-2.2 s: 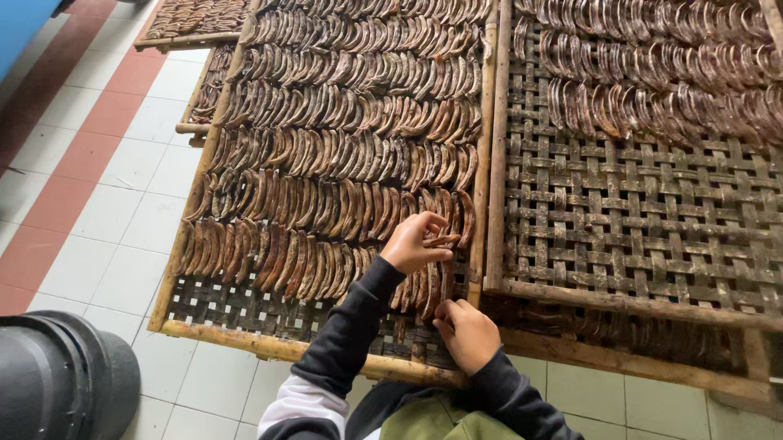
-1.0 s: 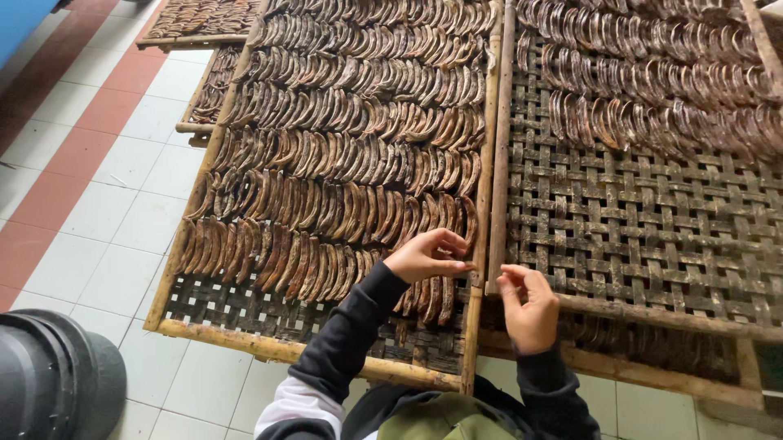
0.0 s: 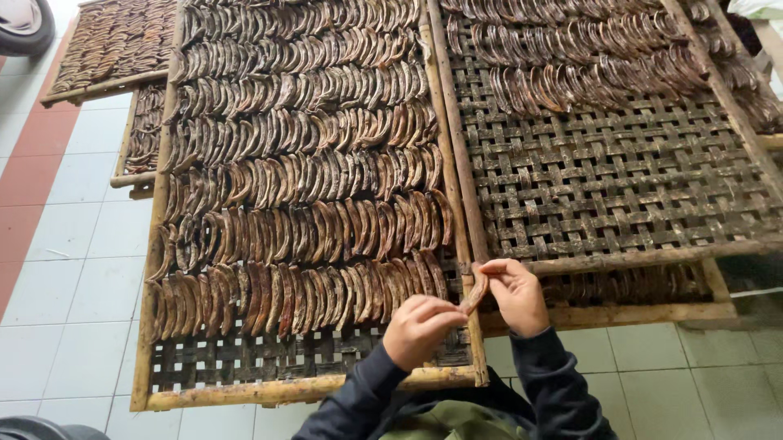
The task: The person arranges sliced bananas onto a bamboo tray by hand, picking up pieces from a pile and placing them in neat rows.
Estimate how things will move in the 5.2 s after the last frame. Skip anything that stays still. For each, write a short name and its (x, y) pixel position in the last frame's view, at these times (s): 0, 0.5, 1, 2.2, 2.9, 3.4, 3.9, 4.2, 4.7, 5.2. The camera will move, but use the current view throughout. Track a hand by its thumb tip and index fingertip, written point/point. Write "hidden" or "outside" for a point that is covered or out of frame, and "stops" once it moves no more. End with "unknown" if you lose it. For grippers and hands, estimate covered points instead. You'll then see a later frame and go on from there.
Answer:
curved brown banana slice: (476, 291) (467, 292) (463, 294) (457, 273) stops
reddish-brown banana slice: hidden hidden hidden (496, 92) (487, 298) (478, 291) (480, 271) stops
left hand: (454, 318)/(461, 313) (470, 336)/(472, 318) (470, 338)/(469, 323) (475, 306)/(470, 301) (481, 326)/(476, 317) (482, 318)/(475, 307) (474, 312)/(464, 309) (463, 320)/(454, 316) (461, 311)/(454, 309) (471, 306)/(465, 302)
right hand: (488, 275)/(484, 266) (464, 268)/(465, 252) (458, 265)/(460, 253) (500, 110)/(498, 97) (489, 276)/(477, 277) (471, 271)/(463, 275) (503, 97)/(504, 85) (531, 73)/(543, 64) (507, 85)/(538, 59) (524, 86)/(534, 76)

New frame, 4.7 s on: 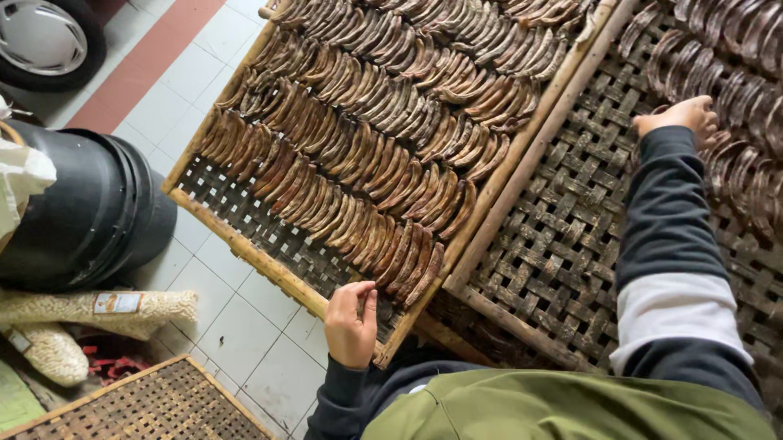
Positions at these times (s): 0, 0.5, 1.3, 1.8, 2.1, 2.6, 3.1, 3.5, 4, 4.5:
left hand: (373, 290)/(369, 284) (382, 292)/(378, 285) (442, 326)/(446, 309) (510, 329)/(530, 316) (511, 325)/(535, 314) (515, 323)/(539, 313) (514, 323)/(536, 313) (514, 325)/(538, 315) (513, 329)/(536, 317) (511, 334)/(536, 324)
right hand: (638, 119)/(705, 107) (651, 128)/(676, 124) (567, 271)/(569, 249) outside outside (674, 427)/(693, 436) (646, 402)/(682, 424) (633, 398)/(670, 411) (603, 373)/(652, 398) (589, 384)/(611, 393)

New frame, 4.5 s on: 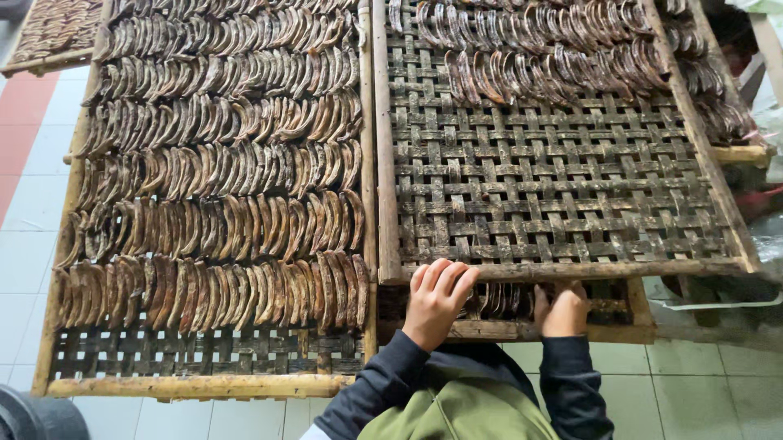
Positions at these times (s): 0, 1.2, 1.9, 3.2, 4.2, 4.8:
bunch of dried banana slices: hidden (520, 296) (528, 334) (259, 381) (266, 355) (276, 360)
left hand: (462, 288)/(473, 265) (467, 290)/(477, 269) (468, 294)/(476, 273) (279, 406)/(274, 371) (288, 363)/(280, 348) (294, 369)/(288, 348)
right hand: (532, 286)/(548, 282) (511, 287)/(531, 279) (526, 329)/(528, 312) (299, 376)/(299, 363) (338, 397)/(339, 380) (354, 396)/(339, 381)

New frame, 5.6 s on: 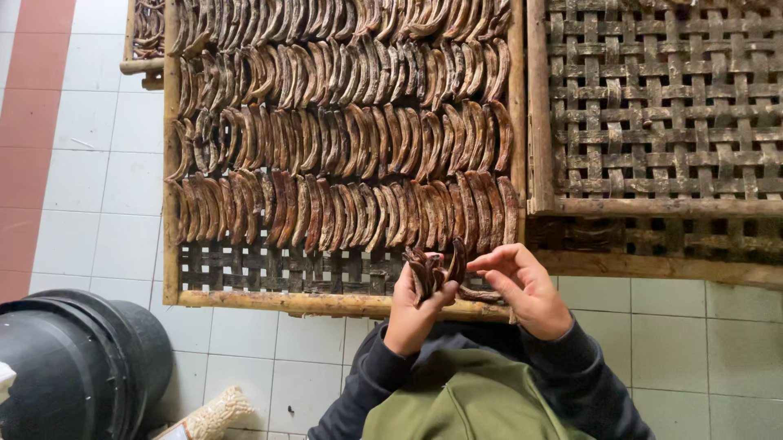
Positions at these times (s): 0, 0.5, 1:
bunch of dried banana slices: (428, 274) (405, 265) (433, 272)
dark banana slice: (459, 260) (519, 246) (470, 280)
left hand: (454, 287)/(442, 259) (434, 268)/(425, 252) (449, 280)/(435, 264)
right hand: (490, 275)/(486, 262) (504, 255)/(507, 249) (487, 299)/(472, 276)

